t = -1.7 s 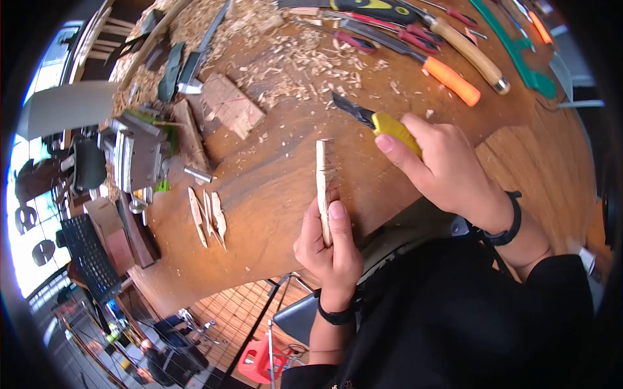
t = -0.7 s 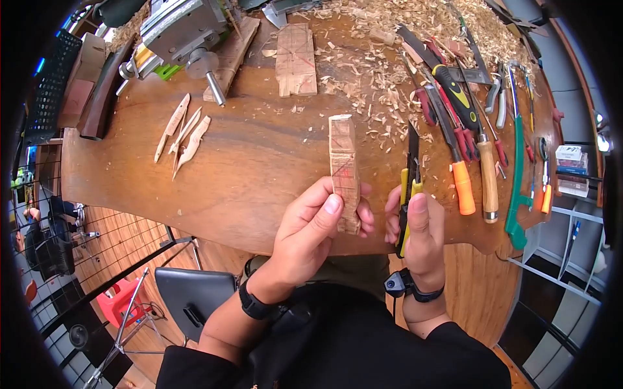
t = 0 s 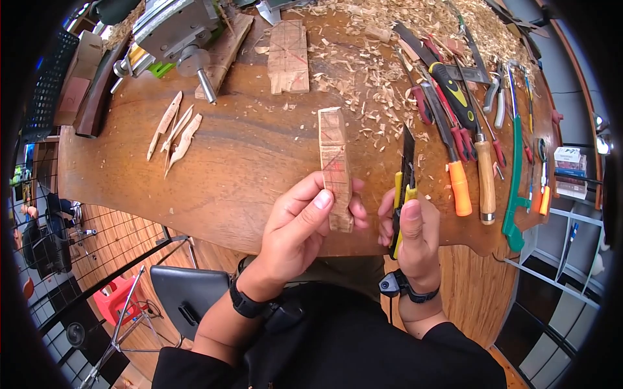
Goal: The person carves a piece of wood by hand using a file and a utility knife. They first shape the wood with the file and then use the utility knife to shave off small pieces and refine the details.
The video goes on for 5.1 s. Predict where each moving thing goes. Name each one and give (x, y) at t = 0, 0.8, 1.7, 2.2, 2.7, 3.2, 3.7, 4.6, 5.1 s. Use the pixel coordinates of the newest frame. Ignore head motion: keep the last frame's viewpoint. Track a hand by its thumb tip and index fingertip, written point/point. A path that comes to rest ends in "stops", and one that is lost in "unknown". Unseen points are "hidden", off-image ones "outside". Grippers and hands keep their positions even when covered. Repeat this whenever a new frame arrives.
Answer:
partly carved wood stick: (336, 169) (322, 173) (307, 179) (298, 179) (294, 179) (292, 182) (298, 184) (309, 192) (315, 207)
left hand: (324, 192)/(356, 181) (299, 183)/(341, 184) (293, 185)/(317, 221) (272, 166)/(301, 224) (263, 160)/(299, 224) (260, 162)/(305, 224) (264, 165)/(354, 210) (310, 205)/(307, 174) (313, 220)/(310, 205)

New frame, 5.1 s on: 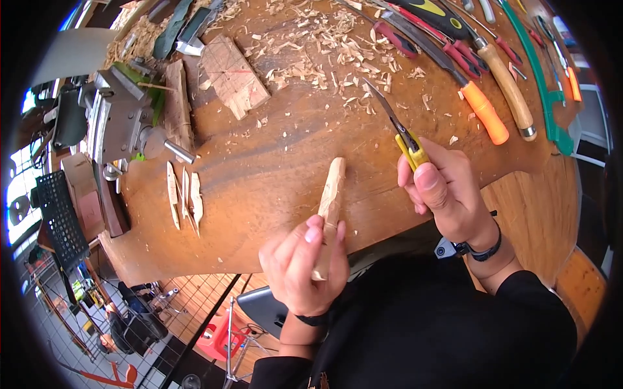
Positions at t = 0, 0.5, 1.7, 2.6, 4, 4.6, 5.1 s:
partly carved wood stick: (328, 216) (311, 179) (296, 150) (303, 131) (345, 212) (341, 194) (343, 190)
yellow utility knife: (412, 151) (411, 152) (426, 152) (428, 150) (419, 145) (405, 192) (405, 193)
left hand: (336, 225)/(316, 225) (342, 225)/(282, 210) (305, 187)/(329, 155) (329, 182)/(345, 140) (339, 233)/(322, 217) (340, 210)/(321, 189) (344, 207)/(327, 182)
right hand: (411, 168)/(415, 184) (403, 175)/(405, 185) (423, 175)/(407, 182) (424, 182)/(408, 185) (387, 179)/(383, 167) (391, 199)/(406, 224) (393, 202)/(409, 225)

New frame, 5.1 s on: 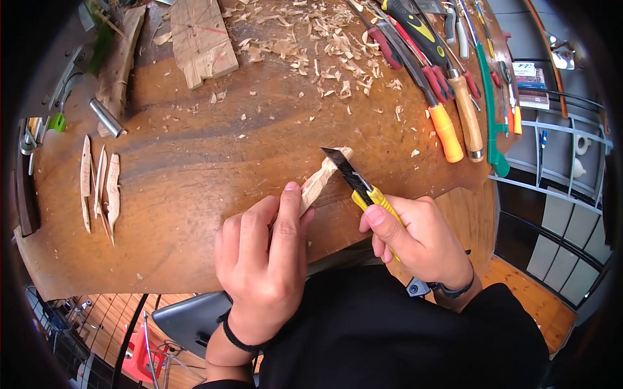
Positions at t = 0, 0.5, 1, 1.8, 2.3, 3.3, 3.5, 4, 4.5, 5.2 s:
yellow utility knife: (373, 200) (374, 200) (370, 206) (365, 200) (373, 212) (367, 214) (370, 213) (375, 205) (373, 205) (362, 197)
right hand: (365, 209)/(370, 234) (362, 208)/(375, 236) (361, 207)/(371, 245) (352, 194)/(368, 241) (362, 211)/(376, 250) (358, 217)/(370, 255) (352, 223)/(371, 239) (354, 216)/(383, 217) (355, 223)/(388, 215) (349, 217)/(388, 205)

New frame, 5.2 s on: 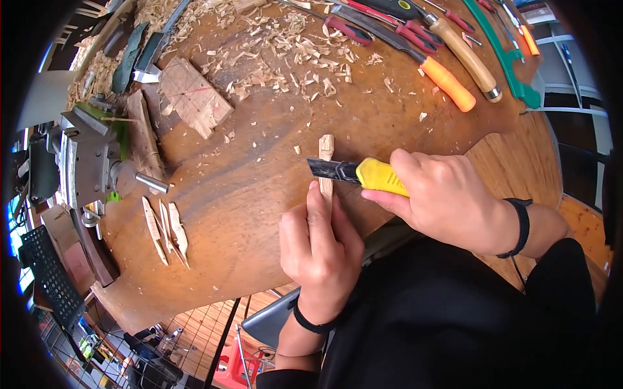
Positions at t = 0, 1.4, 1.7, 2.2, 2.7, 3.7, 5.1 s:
partly carved wood stick: (326, 188) (324, 180) (329, 177) (329, 178) (331, 178) (328, 179) (378, 188)
yellow utility knife: (380, 176) (375, 162) (387, 166) (379, 170) (390, 175) (376, 176) (395, 115)
left hand: (329, 198)/(313, 180) (328, 198)/(310, 178) (327, 199)/(311, 178) (324, 205)/(310, 182) (326, 207)/(312, 183) (324, 204)/(309, 182) (369, 177)/(351, 160)
right hand: (371, 198)/(408, 176) (367, 152)/(431, 190) (380, 148)/(438, 196) (367, 142)/(415, 198) (383, 145)/(422, 205) (369, 169)/(411, 204) (365, 155)/(356, 150)

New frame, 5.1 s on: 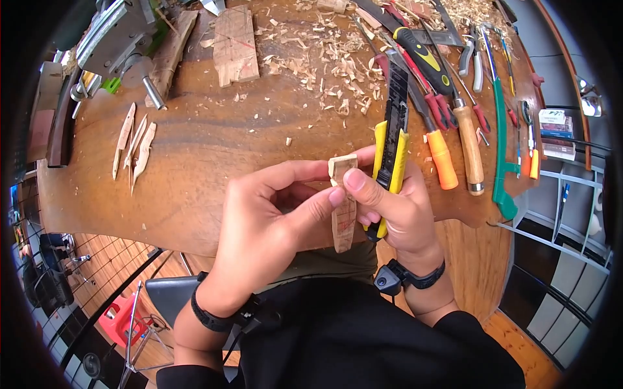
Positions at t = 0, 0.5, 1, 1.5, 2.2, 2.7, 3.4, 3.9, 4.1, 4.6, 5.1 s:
partly carved wood stick: (344, 207) (348, 199) (355, 200) (359, 208) (356, 187) (344, 198) (345, 196) (283, 159) (265, 111) (233, 118) (225, 125)
yellow utility knife: (389, 156) (396, 148) (398, 146) (397, 145) (409, 156) (400, 159) (403, 158) (377, 168) (373, 172) (384, 175) (385, 177)
left hand: (342, 192)/(333, 173) (313, 154)/(311, 153) (313, 139)/(308, 125) (346, 184)/(340, 182) (355, 214)/(351, 200) (348, 222)/(341, 210) (342, 220)/(342, 211) (316, 168)/(315, 155) (296, 151)/(322, 149) (229, 159)/(287, 127) (230, 166)/(288, 123)
right hand: (349, 173)/(342, 168) (364, 155)/(351, 154) (368, 151)/(354, 151) (366, 161)/(350, 168) (383, 170)/(355, 136) (378, 182)/(347, 148) (367, 190)/(345, 153) (324, 208)/(328, 178) (329, 207)/(335, 177) (347, 197)/(344, 179) (346, 196)/(343, 179)

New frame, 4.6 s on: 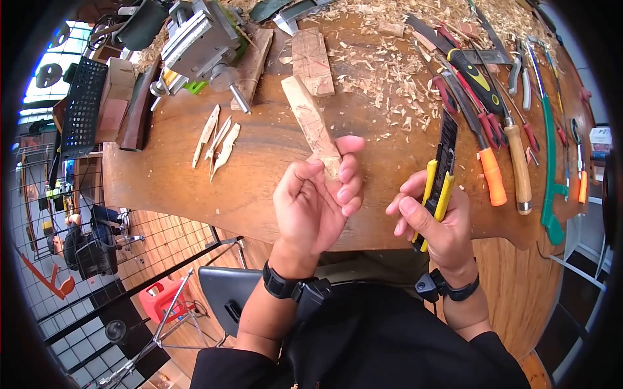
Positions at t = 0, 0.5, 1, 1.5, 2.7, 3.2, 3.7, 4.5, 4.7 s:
partly carved wood stick: (312, 126) (306, 132) (338, 144) (343, 166) (363, 180) (349, 184) (359, 186) (366, 188) (365, 185)
yellow utility knife: (436, 185) (437, 186) (407, 162) (409, 160) (397, 220) (389, 219) (392, 228) (397, 220) (394, 213)
left hand: (308, 160)/(357, 138) (308, 165)/(358, 135) (323, 181)/(343, 155) (344, 181)/(328, 163) (356, 208)/(345, 185) (345, 208)/(332, 186) (352, 207)/(346, 185) (360, 213)/(352, 188) (359, 211)/(352, 188)
right hand: (403, 201)/(403, 186) (403, 200)/(402, 186) (396, 176)/(406, 149) (395, 172)/(408, 146) (383, 231)/(403, 205) (372, 228)/(394, 207) (369, 235)/(404, 232) (379, 230)/(413, 230) (374, 222)/(407, 224)

